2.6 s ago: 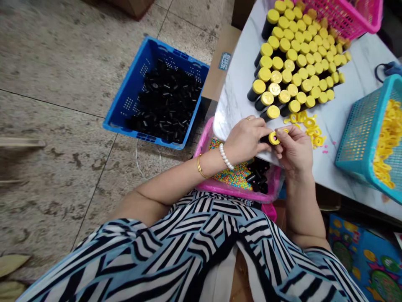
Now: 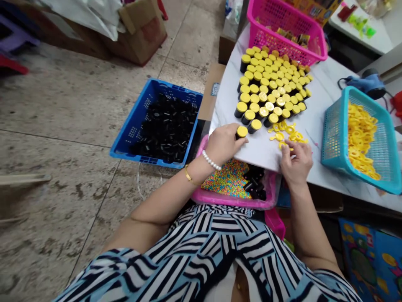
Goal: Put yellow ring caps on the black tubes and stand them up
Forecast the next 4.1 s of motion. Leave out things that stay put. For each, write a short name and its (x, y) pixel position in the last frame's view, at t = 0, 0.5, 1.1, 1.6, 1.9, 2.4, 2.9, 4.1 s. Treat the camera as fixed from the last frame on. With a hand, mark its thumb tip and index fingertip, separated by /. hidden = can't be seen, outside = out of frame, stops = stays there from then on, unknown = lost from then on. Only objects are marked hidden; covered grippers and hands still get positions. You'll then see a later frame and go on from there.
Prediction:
yellow ring cap: (283, 145) (278, 157) (279, 158) (278, 158) (279, 158) (280, 156) (280, 156) (266, 153)
black tube: hidden hidden hidden hidden (238, 182) (231, 179) (229, 182) (259, 153)
left hand: (246, 140)/(242, 132) (249, 181)/(253, 180) (245, 187)/(245, 188) (242, 189)/(239, 190) (236, 184)/(242, 179) (231, 183)/(234, 177) (228, 186)/(232, 180) (262, 157)/(260, 151)
right hand: (281, 148)/(282, 143) (269, 156)/(276, 150) (271, 155)/(274, 149) (272, 155)/(275, 151) (273, 156)/(277, 151) (281, 152)/(279, 152) (281, 151)/(278, 151) (268, 148)/(268, 145)

